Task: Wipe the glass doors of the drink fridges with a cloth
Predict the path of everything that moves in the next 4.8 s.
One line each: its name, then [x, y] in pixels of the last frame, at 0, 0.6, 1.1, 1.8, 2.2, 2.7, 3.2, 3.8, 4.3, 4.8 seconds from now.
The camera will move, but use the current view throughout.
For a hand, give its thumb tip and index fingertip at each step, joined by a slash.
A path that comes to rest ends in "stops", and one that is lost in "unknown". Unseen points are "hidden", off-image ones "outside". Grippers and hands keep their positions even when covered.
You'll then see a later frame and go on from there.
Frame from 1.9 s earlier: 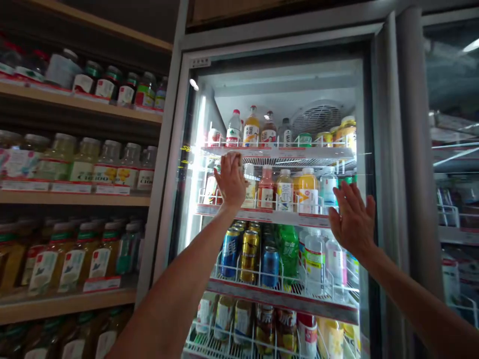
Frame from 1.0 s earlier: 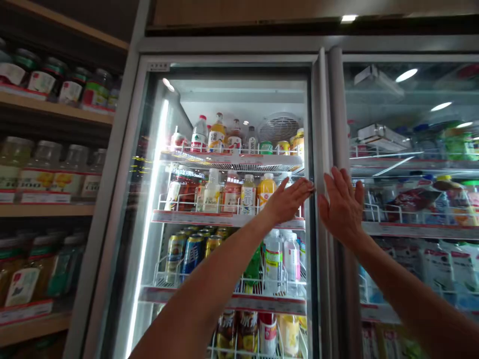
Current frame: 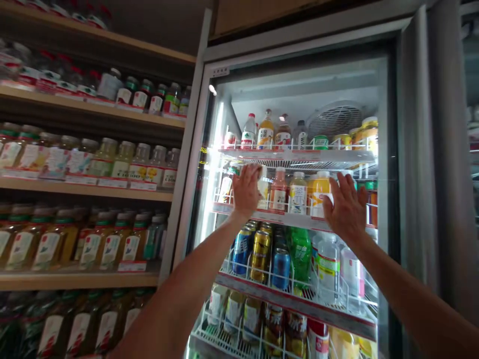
small beige cloth: [255, 171] [212, 171] [236, 196] [217, 207] [226, 226] [232, 240] [220, 226] [234, 224] [284, 261] [275, 264]
left hand: [252, 184]/[255, 169] [223, 185]/[221, 172] [230, 210]/[234, 197] [217, 221]/[219, 207] [220, 236]/[223, 221] [228, 256]/[233, 241] [222, 242]/[222, 225] [223, 263]/[214, 240] [226, 264]/[216, 243] [226, 265]/[216, 244]
right hand: [324, 198]/[329, 177] [314, 201]/[322, 180] [314, 201]/[321, 181] [301, 228]/[303, 207] [301, 228]/[304, 208] [302, 229]/[305, 208] [301, 231]/[302, 209] [227, 244]/[224, 232] [286, 285]/[279, 265] [275, 291]/[268, 270]

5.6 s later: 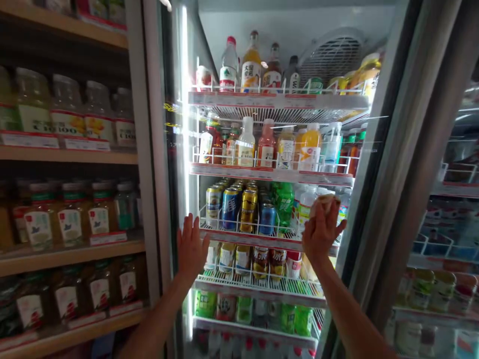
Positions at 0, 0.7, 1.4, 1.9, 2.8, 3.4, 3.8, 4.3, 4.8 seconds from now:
small beige cloth: [326, 203] [260, 209] [229, 195] [193, 203] [306, 192] [366, 183] [310, 174] [320, 159] [349, 145]
left hand: [208, 234]/[198, 216] [207, 235]/[199, 217] [172, 231]/[165, 213] [158, 222]/[146, 203] [221, 209]/[213, 190] [217, 209]/[213, 191] [216, 205]/[213, 187] [218, 180]/[211, 160] [236, 167]/[230, 143]
right hand: [307, 220]/[316, 204] [259, 230]/[253, 216] [221, 216]/[216, 200] [196, 222]/[186, 211] [298, 210]/[299, 194] [342, 195]/[355, 179] [301, 193]/[303, 174] [308, 179]/[312, 160] [334, 160]/[340, 142]

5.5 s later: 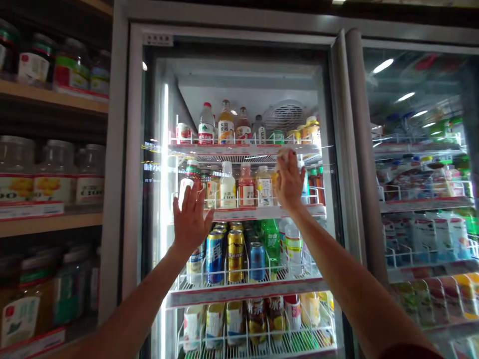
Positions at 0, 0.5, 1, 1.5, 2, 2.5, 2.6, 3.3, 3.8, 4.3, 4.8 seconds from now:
small beige cloth: [285, 157] [253, 149] [183, 162] [171, 233] [197, 255] [231, 267] [234, 282] [298, 234] [321, 236] [310, 247] [239, 274]
left hand: [213, 209]/[206, 188] [174, 210]/[163, 191] [125, 228]/[111, 207] [123, 271]/[112, 246] [162, 307]/[157, 281] [194, 309]/[191, 282] [202, 308]/[199, 282] [255, 297]/[254, 272] [270, 295]/[267, 270] [248, 292]/[243, 268] [198, 299]/[193, 275]
right hand: [280, 175]/[277, 158] [248, 171]/[243, 151] [189, 185]/[176, 169] [176, 260]/[158, 249] [201, 283]/[186, 271] [236, 291]/[222, 278] [241, 305]/[226, 295] [296, 261]/[289, 246] [319, 260]/[317, 243] [308, 268]/[303, 252] [249, 289]/[233, 279]

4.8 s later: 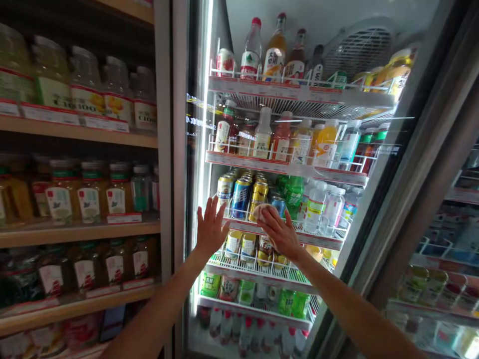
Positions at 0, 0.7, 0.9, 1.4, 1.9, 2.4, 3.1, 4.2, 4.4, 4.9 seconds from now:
small beige cloth: [263, 212] [228, 189] [206, 213] [200, 220] [252, 203] [291, 201] [335, 214] [338, 161] [330, 163] [379, 135]
left hand: [228, 220]/[226, 202] [194, 220]/[189, 203] [185, 225]/[179, 207] [173, 238]/[169, 219] [212, 234]/[210, 216] [251, 232]/[251, 213] [283, 227]/[287, 208] [256, 186]/[255, 167] [263, 181]/[262, 161] [272, 157]/[271, 134]
right hand: [270, 226]/[259, 214] [230, 210]/[219, 200] [214, 226]/[201, 218] [210, 236]/[195, 229] [253, 225]/[244, 212] [285, 224]/[282, 210] [330, 229]/[327, 216] [324, 181]/[330, 161] [322, 185]/[323, 166] [359, 152]/[366, 131]

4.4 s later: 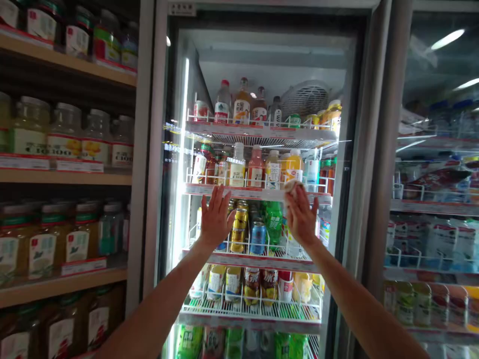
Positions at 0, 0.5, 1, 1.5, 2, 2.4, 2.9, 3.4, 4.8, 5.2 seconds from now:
small beige cloth: [292, 188] [324, 164] [333, 136] [270, 120] [212, 123] [159, 195] [164, 251] [210, 241] [323, 234] [334, 235]
left hand: [235, 210]/[231, 191] [240, 187]/[236, 168] [225, 176]/[220, 156] [190, 175]/[182, 155] [141, 182]/[125, 161] unknown
right hand: [290, 209]/[286, 192] [314, 178]/[315, 161] [314, 152]/[318, 134] [261, 142]/[259, 122] [210, 145]/[202, 128] [170, 209]/[153, 203] [176, 262]/[160, 256] [218, 257]/[204, 249] [319, 257]/[315, 243] [327, 255]/[330, 240]

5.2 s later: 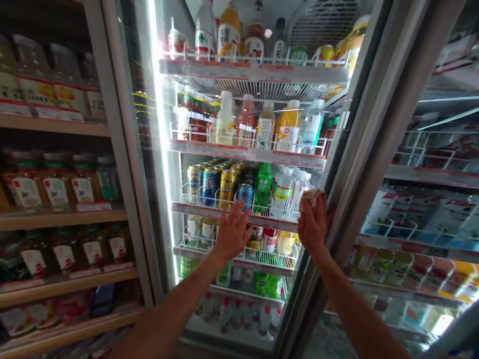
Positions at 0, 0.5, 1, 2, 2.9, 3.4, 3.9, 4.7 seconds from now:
small beige cloth: [312, 197] [280, 177] [227, 188] [169, 195] [147, 172] [178, 128] [221, 154] [309, 131]
left hand: [249, 228]/[250, 210] [224, 213]/[220, 195] [193, 210]/[190, 193] [150, 206]/[145, 189] [134, 199]/[127, 182] [155, 201]/[149, 184] [196, 199]/[192, 181] [227, 170]/[223, 150]
right hand: [302, 217]/[305, 202] [272, 203]/[268, 187] [228, 209]/[218, 196] [176, 208]/[161, 200] [155, 189]/[140, 181] [185, 160]/[170, 143] [223, 178]/[212, 163] [292, 156]/[297, 131]

